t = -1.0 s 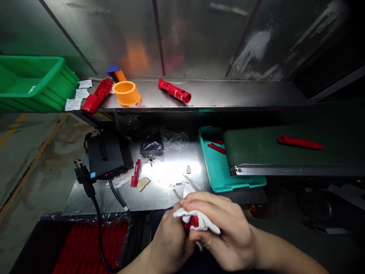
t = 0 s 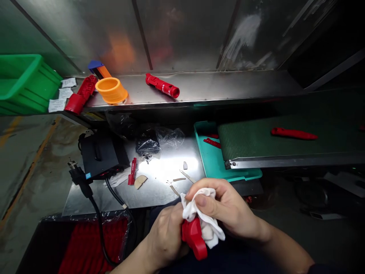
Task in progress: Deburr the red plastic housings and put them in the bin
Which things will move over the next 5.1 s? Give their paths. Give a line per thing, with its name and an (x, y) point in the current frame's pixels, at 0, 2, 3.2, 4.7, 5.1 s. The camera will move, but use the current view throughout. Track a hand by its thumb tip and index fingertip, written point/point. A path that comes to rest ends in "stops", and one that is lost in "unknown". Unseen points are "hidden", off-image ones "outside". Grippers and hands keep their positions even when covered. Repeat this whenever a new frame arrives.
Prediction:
red plastic housing: (193, 236) (183, 215) (194, 244) (195, 248) (181, 223)
white wiping cloth: (204, 217) (220, 217) (209, 239) (202, 222) (193, 207)
left hand: (195, 221)/(192, 232) (183, 211)/(184, 207) (196, 224)/(195, 220) (193, 234)/(192, 234) (178, 223)/(181, 221)
right hand: (193, 207)/(184, 206) (213, 240)/(210, 222) (206, 258)/(192, 239) (190, 224)/(193, 234) (170, 201)/(176, 208)

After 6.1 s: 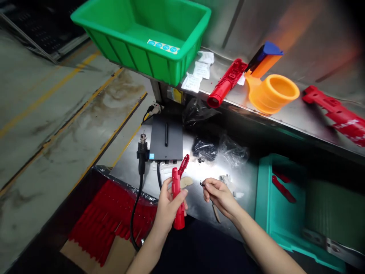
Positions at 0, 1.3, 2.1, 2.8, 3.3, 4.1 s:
red plastic housing: (178, 199) (319, 268) (327, 273) outside outside (325, 249)
small black clip: (202, 183) outside outside outside outside outside
left hand: (188, 188)/(178, 179) (355, 272)/(303, 234) (339, 261)/(311, 238) outside/(341, 245) outside/(331, 241) outside/(283, 209)
right hand: (203, 182)/(202, 186) (360, 270)/(346, 259) outside outside outside outside

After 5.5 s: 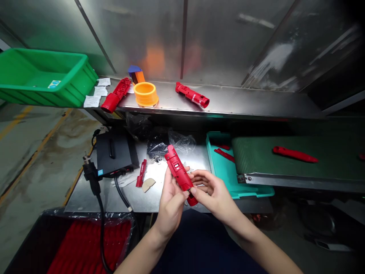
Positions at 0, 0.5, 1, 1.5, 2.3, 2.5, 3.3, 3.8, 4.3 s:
red plastic housing: (181, 175) (157, 180) (140, 186) (154, 180) (161, 179) (159, 181) (139, 187) (142, 187) (138, 203)
small black clip: (189, 193) (160, 191) (144, 198) (155, 192) hidden hidden hidden hidden hidden
small cutting pliers: hidden (181, 191) (179, 193) (174, 189) (175, 192) (171, 193) (182, 191) (179, 195) (179, 195)
slim utility knife: hidden (194, 186) (194, 186) hidden hidden hidden hidden (195, 183) (199, 201)
left hand: (190, 189)/(177, 162) (154, 176)/(155, 167) (133, 180)/(145, 179) (143, 171)/(161, 174) (151, 175)/(167, 175) (149, 176)/(164, 175) (149, 182)/(145, 179) (151, 186)/(148, 179) (139, 184)/(149, 180)
right hand: (191, 190)/(190, 177) (194, 175)/(195, 177) (176, 194)/(179, 190) (182, 196)/(178, 190) (182, 190)/(182, 187) (181, 189)/(180, 188) (181, 196)/(183, 190) (192, 187)/(194, 183) (190, 187)/(192, 185)

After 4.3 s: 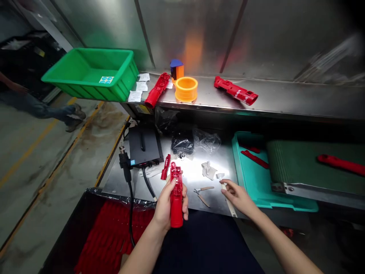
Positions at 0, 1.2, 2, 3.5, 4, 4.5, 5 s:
red plastic housing: (176, 196) (306, 228) (299, 233) (294, 232) (288, 219) (277, 210) (269, 219)
slim utility knife: (229, 202) outside outside outside outside (349, 267) outside
left hand: (179, 178)/(184, 175) (364, 265)/(338, 208) (363, 269)/(321, 207) (356, 273)/(317, 207) (343, 253)/(311, 219) (329, 246)/(305, 214) (312, 234)/(315, 226)
right hand: (220, 187)/(220, 185) (324, 229)/(341, 229) (326, 236)/(340, 239) (329, 239)/(341, 245) outside (321, 263)/(313, 261) outside

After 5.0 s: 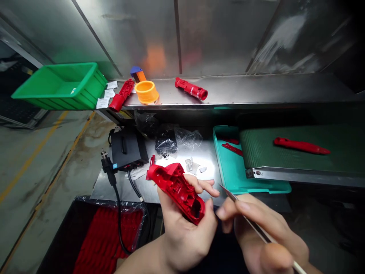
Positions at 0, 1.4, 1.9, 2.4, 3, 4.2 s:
red plastic housing: (177, 192) (170, 217) (168, 216) (172, 187) (162, 187) (243, 220)
slim utility knife: (259, 230) (271, 228) (270, 230) (268, 225) (202, 185) (204, 185)
left hand: (215, 201)/(199, 190) (207, 198)/(182, 185) (225, 199)/(203, 169) (206, 198)/(192, 184) (153, 166)/(175, 162) (255, 226)/(247, 223)
right hand: (266, 259)/(231, 209) (219, 211)/(213, 210) (218, 217)/(211, 218) (234, 204)/(231, 194) (201, 185)/(202, 182) (271, 216)/(268, 212)

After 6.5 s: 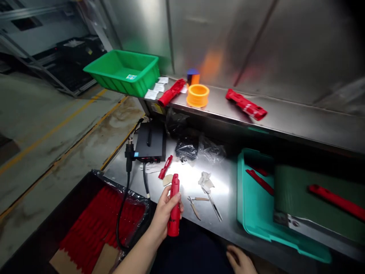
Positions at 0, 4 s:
red plastic housing: (175, 205) (90, 169)
left hand: (181, 192)/(177, 186) (92, 173)/(100, 182)

